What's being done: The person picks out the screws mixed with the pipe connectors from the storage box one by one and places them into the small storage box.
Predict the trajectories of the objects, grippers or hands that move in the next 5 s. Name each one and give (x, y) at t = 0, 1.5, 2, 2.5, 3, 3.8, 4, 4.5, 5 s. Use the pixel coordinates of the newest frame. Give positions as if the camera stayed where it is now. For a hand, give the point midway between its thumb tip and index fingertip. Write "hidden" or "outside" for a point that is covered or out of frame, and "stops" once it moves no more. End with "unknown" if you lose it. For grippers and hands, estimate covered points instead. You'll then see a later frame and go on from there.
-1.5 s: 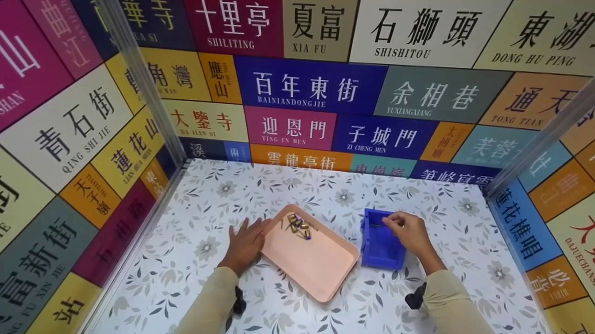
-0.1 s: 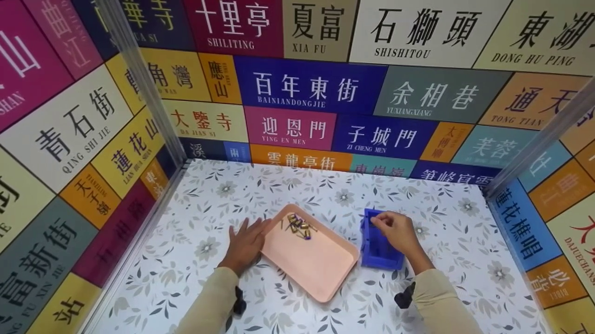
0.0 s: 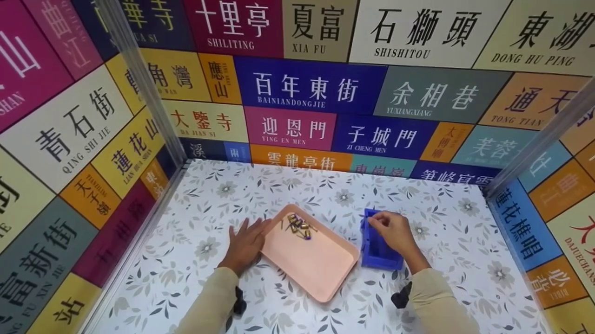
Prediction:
right hand: (375, 216) (309, 220) (305, 222) (302, 225) stops

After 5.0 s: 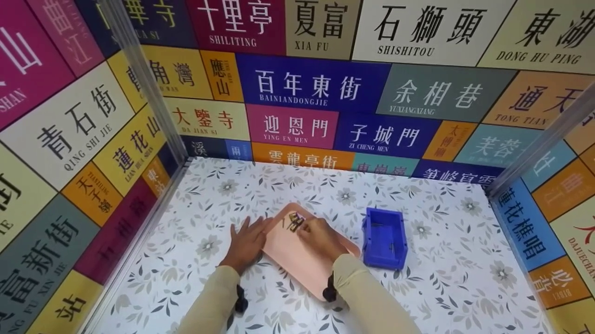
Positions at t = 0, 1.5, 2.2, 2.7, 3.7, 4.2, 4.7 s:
small brass screw: (297, 229) (326, 215) (372, 212) (386, 219) hidden hidden hidden
right hand: (306, 226) (334, 211) (379, 209) (394, 215) stops

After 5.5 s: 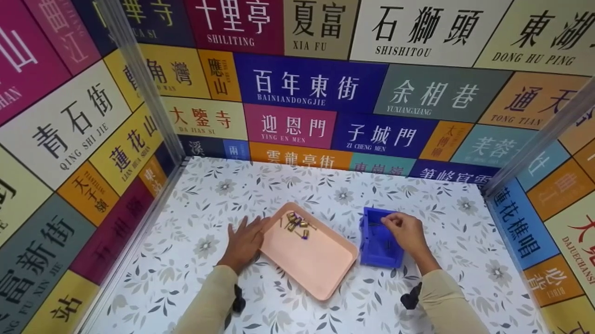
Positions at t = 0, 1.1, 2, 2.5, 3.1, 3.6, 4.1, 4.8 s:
right hand: (389, 215) (339, 211) (306, 215) (295, 220) stops

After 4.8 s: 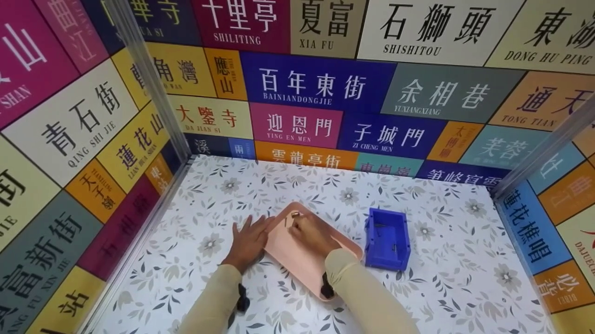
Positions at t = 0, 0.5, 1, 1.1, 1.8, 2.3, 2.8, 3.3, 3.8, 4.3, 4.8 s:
small brass screw: hidden (292, 225) (306, 210) (311, 206) (349, 197) (382, 205) (397, 210) (397, 212) hidden hidden hidden
right hand: (299, 225) (299, 221) (309, 211) (313, 208) (357, 196) (391, 200) (405, 206) (405, 209) (405, 209) (404, 209) (378, 212)

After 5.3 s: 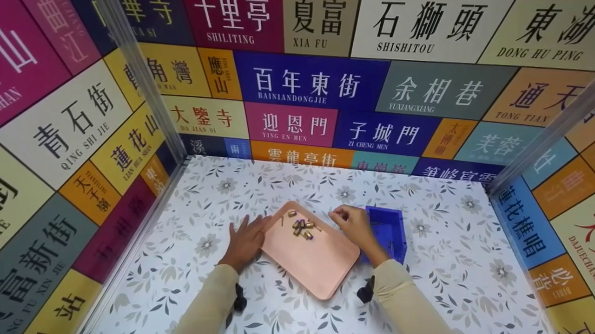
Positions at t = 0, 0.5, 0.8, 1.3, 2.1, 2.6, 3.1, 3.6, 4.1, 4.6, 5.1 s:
small brass screw: (316, 227) hidden hidden hidden hidden hidden hidden hidden hidden (313, 216) (327, 210)
right hand: (336, 210) (321, 212) (321, 211) (320, 215) (321, 225) (316, 229) (314, 228) (313, 227) (313, 222) (320, 215) (335, 208)

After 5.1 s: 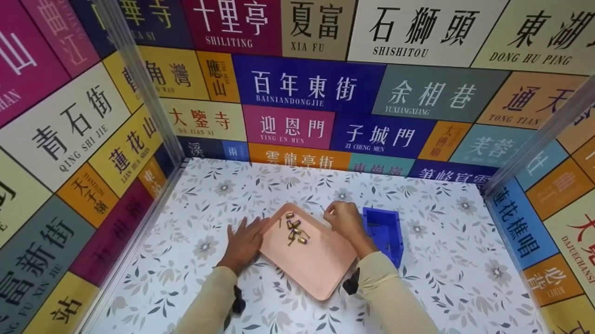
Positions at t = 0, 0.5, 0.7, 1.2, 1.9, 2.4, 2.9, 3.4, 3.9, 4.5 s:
small brass screw: (324, 212) (351, 208) (363, 210) (383, 220) hidden hidden hidden hidden hidden hidden
right hand: (332, 209) (357, 206) (371, 208) (390, 219) (390, 222) (379, 220) (354, 214) (323, 218) (311, 223) (310, 221)

